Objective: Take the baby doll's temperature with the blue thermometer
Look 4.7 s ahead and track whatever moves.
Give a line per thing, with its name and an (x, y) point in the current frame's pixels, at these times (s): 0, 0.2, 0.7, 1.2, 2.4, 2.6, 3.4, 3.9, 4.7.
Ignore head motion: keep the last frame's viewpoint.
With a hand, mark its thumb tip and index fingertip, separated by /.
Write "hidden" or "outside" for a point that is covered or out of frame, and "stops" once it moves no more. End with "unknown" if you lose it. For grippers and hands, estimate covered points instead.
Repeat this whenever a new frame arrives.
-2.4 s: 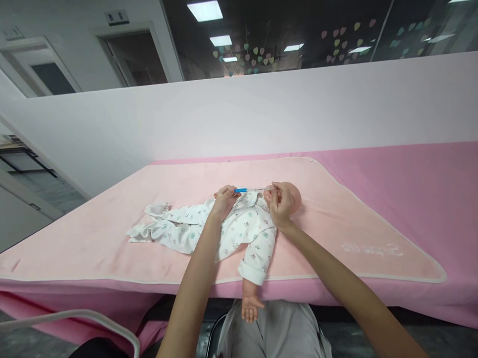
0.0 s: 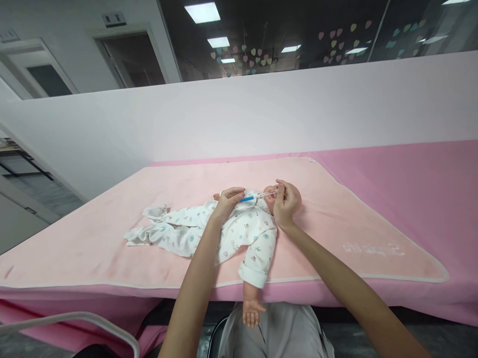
glass thermometer with blue end: (256, 197) (259, 195) (252, 195) (252, 197) (250, 195) (250, 194) (249, 193) (248, 196) (312, 232)
left hand: (244, 195)/(244, 191) (246, 195)/(246, 193) (239, 195)/(237, 189) (238, 201)/(236, 190) (236, 195)/(231, 186) (236, 194)/(231, 186) (237, 195)/(230, 186) (236, 197)/(230, 186) (256, 204)/(256, 199)
right hand: (283, 186)/(276, 182) (285, 185)/(278, 181) (278, 191)/(272, 184) (278, 197)/(271, 187) (274, 196)/(269, 189) (274, 197)/(268, 190) (273, 199)/(266, 193) (272, 200)/(265, 193) (333, 245)/(342, 238)

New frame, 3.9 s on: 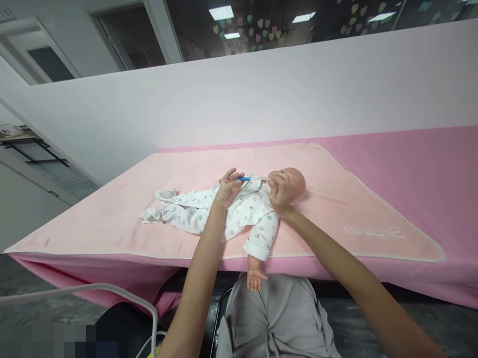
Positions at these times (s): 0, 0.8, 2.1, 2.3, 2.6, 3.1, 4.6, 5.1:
glass thermometer with blue end: (252, 179) (313, 214) (304, 218) (301, 216) (298, 213) stops
left hand: (241, 181)/(235, 170) (260, 187)/(260, 183) (260, 187)/(259, 183) (258, 185)/(258, 182) (254, 183)/(255, 177) (254, 182)/(254, 178) (256, 188)/(253, 187) (255, 188)/(256, 185)
right hand: (275, 183)/(269, 176) (333, 226)/(341, 220) (314, 228)/(311, 228) (306, 223)/(304, 224) (252, 190)/(251, 186) (259, 189)/(252, 182) stops

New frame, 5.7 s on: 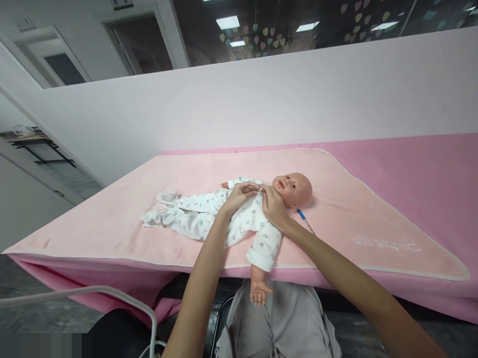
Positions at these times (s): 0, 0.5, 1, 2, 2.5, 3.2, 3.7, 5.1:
left hand: (259, 194)/(260, 190) (262, 198)/(261, 190) (262, 199)/(263, 189) (257, 187)/(261, 189) (256, 186)/(261, 190) (247, 208)/(252, 199) (245, 207)/(249, 194) (247, 207)/(250, 193)
right hand: (265, 194)/(256, 187) (265, 195)/(257, 187) (265, 193)/(261, 184) (266, 194)/(260, 185) (265, 193)/(260, 184) (251, 199)/(243, 192) (249, 201)/(243, 198) (249, 202)/(242, 199)

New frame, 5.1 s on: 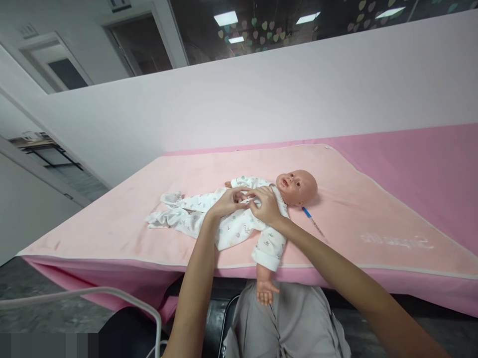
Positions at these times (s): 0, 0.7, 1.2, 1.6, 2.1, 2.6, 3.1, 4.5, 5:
left hand: (251, 206)/(254, 191) (249, 205)/(255, 192) (248, 206)/(254, 194) (247, 201)/(253, 189) (248, 198)/(253, 188) (246, 199)/(253, 191) (248, 201)/(253, 192) (230, 214)/(233, 210) (231, 213)/(234, 208)
right hand: (253, 201)/(246, 198) (254, 201)/(246, 199) (254, 201)/(246, 198) (250, 203)/(244, 193) (251, 203)/(244, 194) (251, 201)/(243, 192) (254, 203)/(243, 190) (240, 205)/(241, 208) (240, 204)/(242, 207)

